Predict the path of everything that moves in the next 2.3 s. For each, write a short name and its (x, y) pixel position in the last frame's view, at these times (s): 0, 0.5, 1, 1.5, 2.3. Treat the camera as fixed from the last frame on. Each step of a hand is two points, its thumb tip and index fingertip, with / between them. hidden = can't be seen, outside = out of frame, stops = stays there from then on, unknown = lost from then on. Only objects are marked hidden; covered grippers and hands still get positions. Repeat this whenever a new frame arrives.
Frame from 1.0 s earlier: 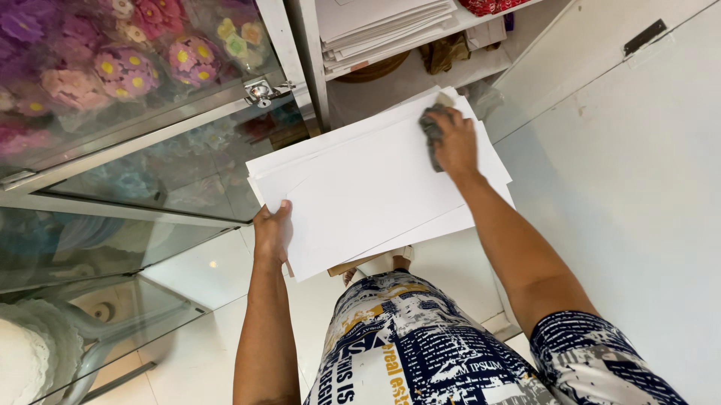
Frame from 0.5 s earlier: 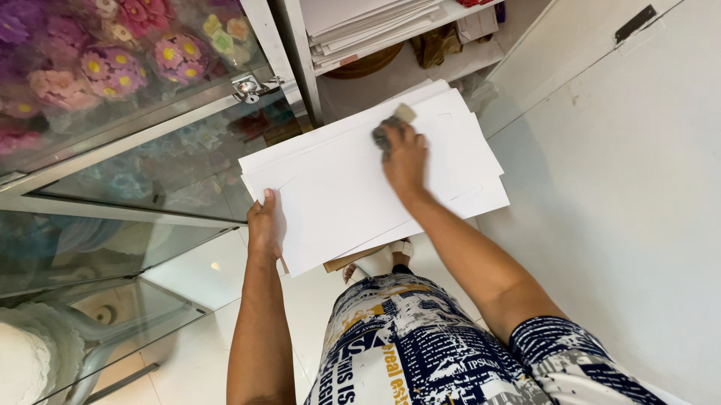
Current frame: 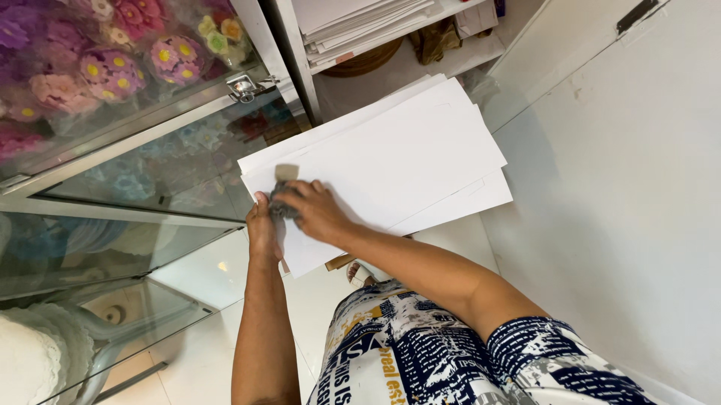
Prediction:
gray cleaning cloth: (284, 198) (311, 240) (375, 200) (475, 157) (360, 151)
left hand: (258, 191)/(276, 196) (297, 191)/(289, 189) (289, 198)/(283, 196) (291, 197)/(286, 194) (297, 204)/(287, 191)
right hand: (298, 221)/(276, 197) (332, 259)/(303, 242) (395, 221)/(364, 200) (478, 164)/(477, 138) (375, 174)/(353, 150)

